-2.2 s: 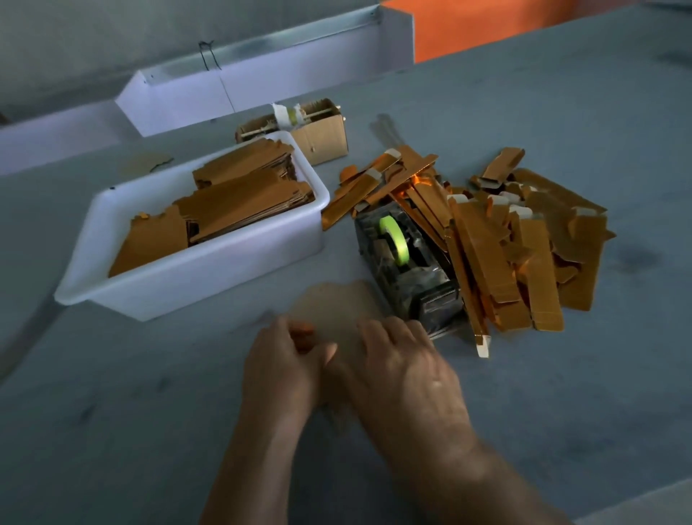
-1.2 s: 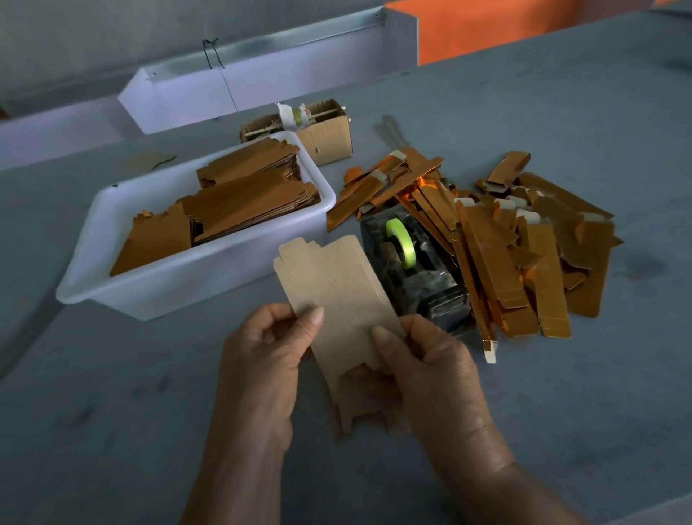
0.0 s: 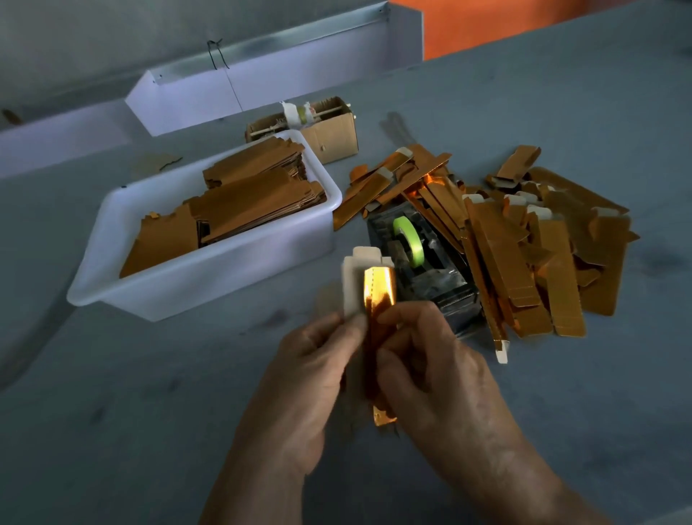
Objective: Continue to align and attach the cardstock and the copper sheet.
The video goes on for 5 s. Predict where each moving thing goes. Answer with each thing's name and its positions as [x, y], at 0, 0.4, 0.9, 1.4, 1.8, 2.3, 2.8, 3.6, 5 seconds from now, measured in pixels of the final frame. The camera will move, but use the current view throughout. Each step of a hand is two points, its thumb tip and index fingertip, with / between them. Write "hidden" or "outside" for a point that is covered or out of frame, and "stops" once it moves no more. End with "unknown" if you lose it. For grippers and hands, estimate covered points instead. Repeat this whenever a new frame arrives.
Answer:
copper foil cardstock box blank: [373, 330] [390, 368] [398, 343] [414, 328] [351, 316] [431, 317] [416, 323] [451, 300] [447, 322]
left hand: [380, 318]/[394, 327] [391, 356]/[398, 333] [385, 327]/[385, 303] [399, 344]/[404, 311] [345, 313]/[351, 312] [418, 305]/[422, 309] [403, 316]/[416, 322] [439, 281]/[442, 286] [454, 315]/[457, 317]
right hand: [373, 350]/[370, 325] [389, 318]/[385, 325] [396, 313]/[391, 310] [398, 301]/[399, 308] [493, 235]/[481, 251] [431, 280]/[435, 291] [455, 280]/[454, 289] [457, 308]/[461, 313] [441, 322]/[456, 250]

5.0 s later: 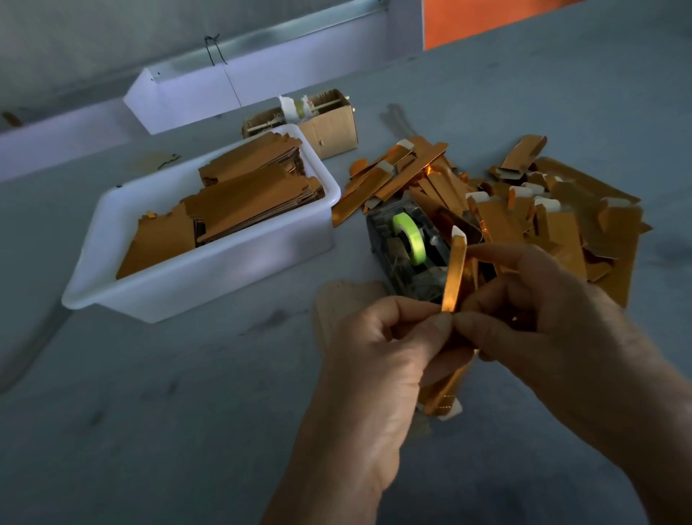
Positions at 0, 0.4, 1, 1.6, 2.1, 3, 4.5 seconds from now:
copper foil cardstock box blank: [451, 323] [443, 288] [463, 273] [471, 244] stops
copper foil cardstock box blank: [424, 390] [424, 390] [424, 390] [374, 348] [377, 349] [381, 364] [405, 354]
left hand: [458, 314]/[461, 316] [429, 306]/[447, 309] [418, 296]/[402, 299] [348, 345]/[326, 329] [350, 350]/[336, 334] [396, 354]/[380, 322] [400, 390]/[388, 352]
right hand: [445, 322]/[459, 246] [427, 316]/[463, 253] [447, 257]/[441, 254] [476, 231]/[463, 218] [442, 287]/[424, 272] [403, 344]/[411, 338] [395, 362]/[384, 349]

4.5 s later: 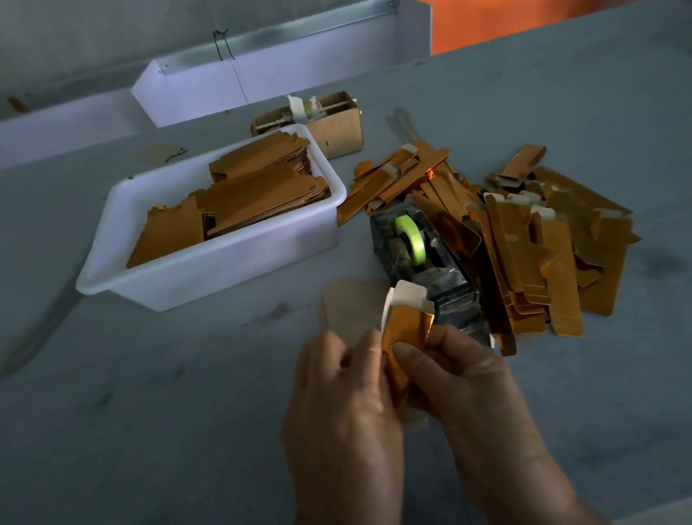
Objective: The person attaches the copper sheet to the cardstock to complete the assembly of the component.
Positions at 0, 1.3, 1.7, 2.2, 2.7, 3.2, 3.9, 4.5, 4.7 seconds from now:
copper foil cardstock box blank: [402, 349] [426, 307] [432, 313] [431, 314] [450, 307] [456, 305] [447, 323] [449, 313] [440, 307]
left hand: [396, 382]/[387, 345] [415, 298]/[424, 305] [422, 303]/[437, 308] [422, 302]/[438, 311] [442, 291]/[449, 300] [447, 297]/[450, 299] [445, 326]/[460, 322] [426, 311]/[447, 326] [422, 301]/[436, 306]
right hand: [394, 353]/[384, 341] [439, 272]/[446, 279] [430, 276]/[431, 288] [453, 297]/[459, 306] [452, 304]/[458, 308] [503, 296]/[477, 287] [439, 320]/[456, 285] [425, 316]/[459, 289] [428, 320]/[455, 273]

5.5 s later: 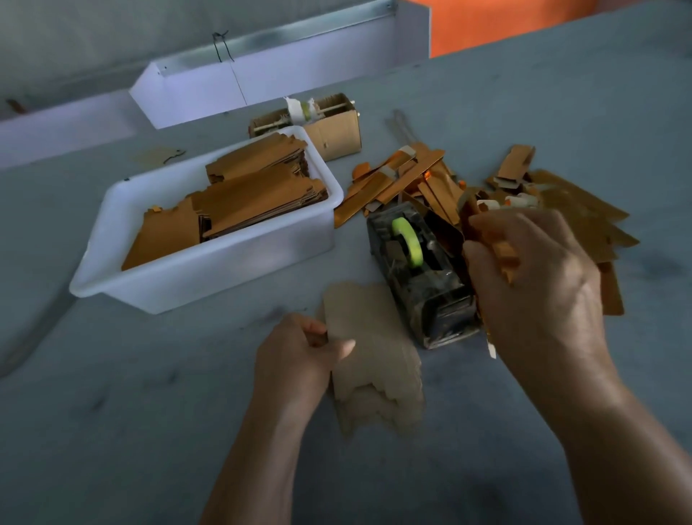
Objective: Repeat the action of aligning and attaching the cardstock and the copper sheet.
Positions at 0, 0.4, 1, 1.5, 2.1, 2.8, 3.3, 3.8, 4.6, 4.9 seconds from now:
copper foil cardstock box blank: [370, 341] [366, 346] [335, 334] [362, 337] [383, 334] [414, 385] [428, 348] [424, 357] [406, 325] [431, 317]
left hand: [353, 339]/[329, 333] [344, 340]/[329, 338] [308, 333]/[305, 350] [379, 340]/[371, 324] [400, 329]/[399, 349] [413, 361]/[410, 358] [399, 394]/[403, 339] [399, 358]/[406, 336] [392, 317]/[399, 320] [409, 308]/[426, 310]
right hand: [474, 240]/[476, 217] [401, 353]/[394, 355] [374, 357]/[377, 334] [392, 344]/[394, 336] [400, 344]/[397, 340] [416, 343]/[395, 338] [421, 330]/[402, 324] [414, 325]/[411, 357] [438, 274]/[440, 279] [435, 279]/[435, 296]

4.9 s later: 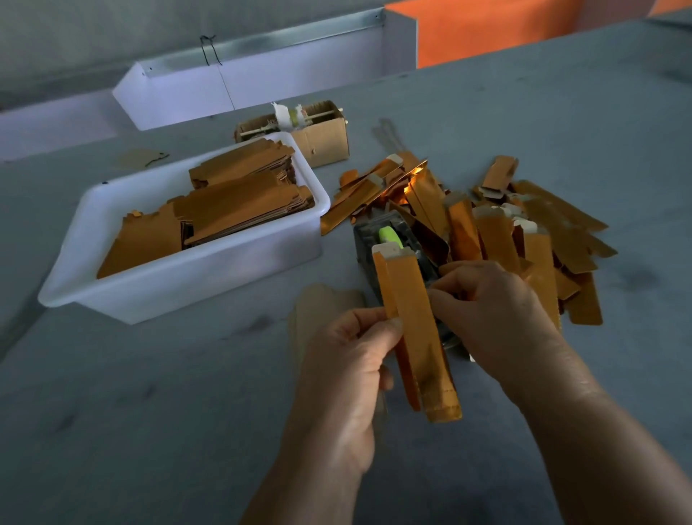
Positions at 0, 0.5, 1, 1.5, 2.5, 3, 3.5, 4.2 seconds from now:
copper foil cardstock box blank: [416, 330] [391, 334] [418, 311] [425, 307] [423, 342] [428, 331] [442, 317] [511, 280]
copper foil cardstock box blank: [322, 312] [322, 312] [322, 312] [322, 312] [322, 312] [322, 312] [322, 312] [344, 345]
left hand: [395, 319]/[412, 322] [374, 324]/[380, 331] [401, 300]/[410, 305] [413, 291]/[420, 288] [448, 336]/[439, 338] [412, 329]/[431, 338] [371, 320]/[374, 317] [317, 347]/[307, 354]
right hand: [421, 290]/[421, 306] [437, 298]/[435, 312] [433, 315]/[434, 327] [451, 305]/[448, 310] [415, 334]/[436, 303] [409, 330]/[438, 304] [433, 299]/[430, 277] [457, 289]/[450, 269]

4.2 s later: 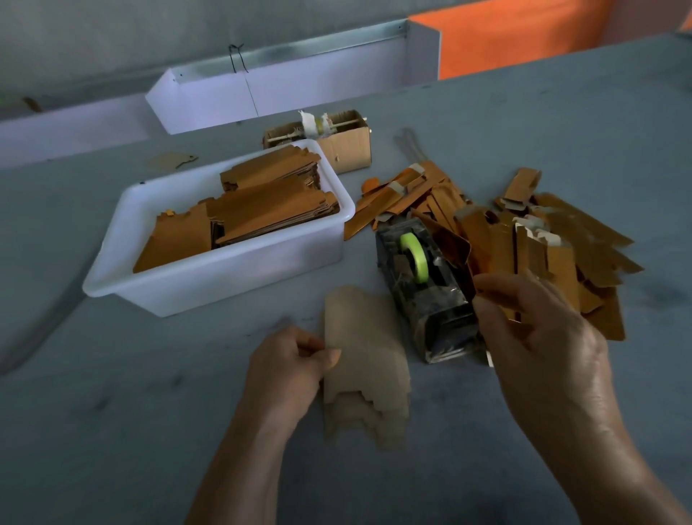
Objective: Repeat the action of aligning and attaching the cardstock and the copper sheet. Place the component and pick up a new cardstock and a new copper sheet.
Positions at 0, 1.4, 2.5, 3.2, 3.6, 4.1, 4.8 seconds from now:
copper foil cardstock box blank: [365, 346] [382, 344] [382, 352] [421, 385] [430, 352] [427, 386] [426, 317]
left hand: [337, 348]/[327, 354] [369, 360]/[345, 363] [400, 335]/[405, 358] [412, 363]/[407, 356] [407, 409]/[405, 383] [417, 399]/[423, 390] [414, 322]/[431, 327]
right hand: [480, 297]/[473, 277] [412, 357]/[397, 337] [403, 370]/[385, 362] [419, 352]/[411, 343] [423, 350]/[399, 355] [409, 343]/[405, 361] [436, 295]/[439, 302]

